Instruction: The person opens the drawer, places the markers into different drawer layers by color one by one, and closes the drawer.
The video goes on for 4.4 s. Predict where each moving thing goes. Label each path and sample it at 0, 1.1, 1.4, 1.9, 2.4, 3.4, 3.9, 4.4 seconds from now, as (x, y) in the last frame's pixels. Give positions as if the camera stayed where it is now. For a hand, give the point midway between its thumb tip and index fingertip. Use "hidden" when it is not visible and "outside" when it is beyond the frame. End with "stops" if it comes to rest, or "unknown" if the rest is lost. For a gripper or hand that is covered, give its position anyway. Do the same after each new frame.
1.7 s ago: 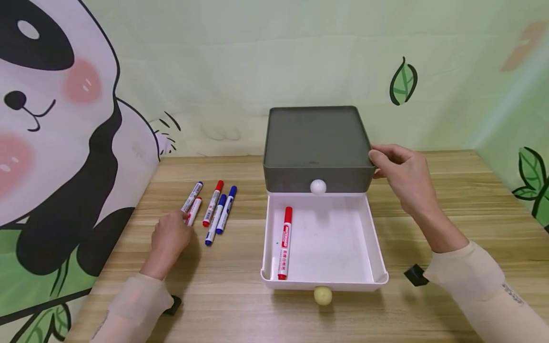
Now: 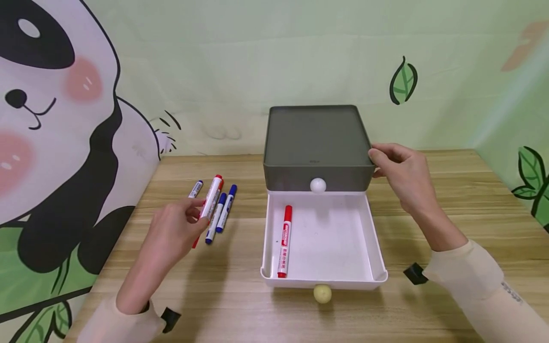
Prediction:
red-capped white marker: (207, 211) (247, 221) (262, 223) (288, 230) (292, 236) (317, 245) stops
left hand: (209, 209) (246, 224) (259, 228) (281, 235) (287, 238) (275, 213) (237, 199) (210, 193)

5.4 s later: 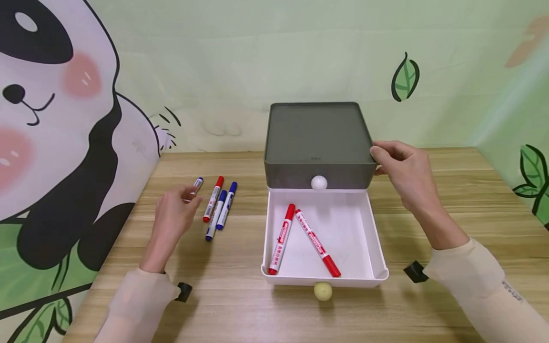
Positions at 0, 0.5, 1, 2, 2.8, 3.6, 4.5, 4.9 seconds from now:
red-capped white marker with barcode: (214, 199) (214, 199) (214, 199) (210, 197) (208, 197) (211, 196) (222, 214) (232, 217)
left hand: (203, 191) (207, 192) (210, 194) (212, 199) (210, 200) (214, 197) (227, 214) (235, 219)

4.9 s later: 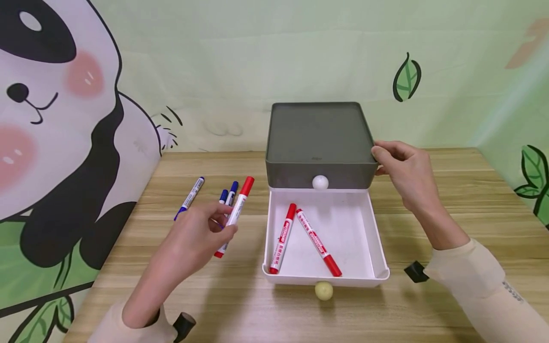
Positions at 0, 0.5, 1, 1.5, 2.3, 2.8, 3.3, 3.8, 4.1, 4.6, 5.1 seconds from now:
red-capped white marker with barcode: (234, 216) (250, 226) (274, 232) (290, 234) (305, 231) (321, 229) (340, 227) (355, 243) stops
left hand: (237, 219) (252, 227) (273, 233) (287, 236) (301, 236) (315, 234) (332, 233) (342, 223) (339, 227) (332, 236) (320, 255)

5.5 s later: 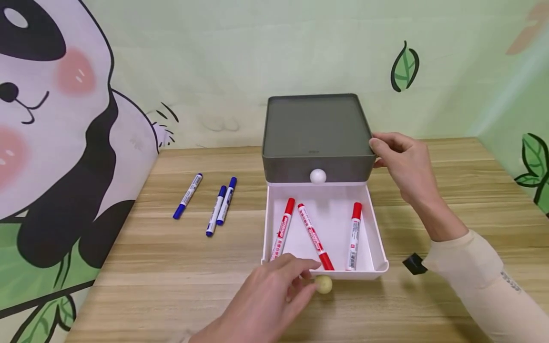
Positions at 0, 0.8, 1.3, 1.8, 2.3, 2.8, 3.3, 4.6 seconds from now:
red-capped white marker: (315, 238) (315, 238) (315, 238) (315, 238) (315, 235) (315, 228) (313, 215) (313, 195)
red-capped white marker with barcode: (353, 237) (353, 237) (353, 237) (353, 237) (354, 235) (354, 228) (350, 214) (345, 195)
white drawer with yellow knob: (323, 232) (323, 232) (323, 232) (324, 231) (324, 230) (324, 224) (321, 216) (319, 203)
left hand: (315, 272) (318, 280) (323, 280) (322, 280) (324, 276) (322, 266) (318, 248) (316, 220)

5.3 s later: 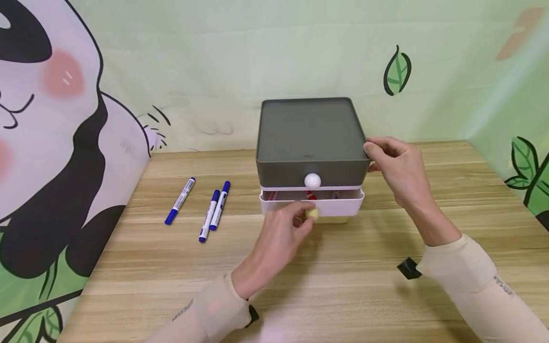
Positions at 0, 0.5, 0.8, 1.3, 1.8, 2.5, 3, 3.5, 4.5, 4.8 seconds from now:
yellow drawer with gray knob: (314, 220) (314, 220) (314, 220) (314, 220) (314, 220) (310, 215) (309, 216) (310, 219) (311, 232) (311, 236)
left hand: (308, 210) (307, 204) (307, 201) (304, 203) (303, 215) (306, 215) (307, 217) (308, 221) (309, 249) (308, 257)

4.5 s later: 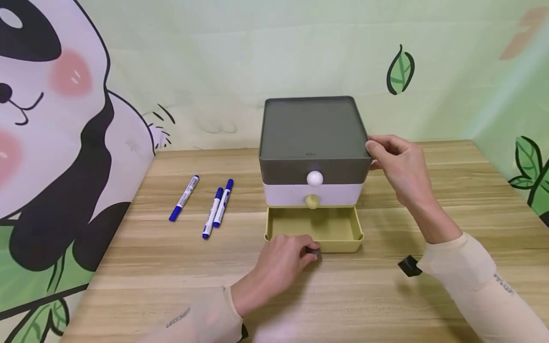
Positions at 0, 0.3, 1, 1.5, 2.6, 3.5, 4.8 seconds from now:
yellow drawer with gray knob: (313, 230) (313, 234) (315, 242) (316, 248) stops
left hand: (311, 247) (310, 254) (312, 274) (314, 285) (309, 279) (256, 215) (191, 174)

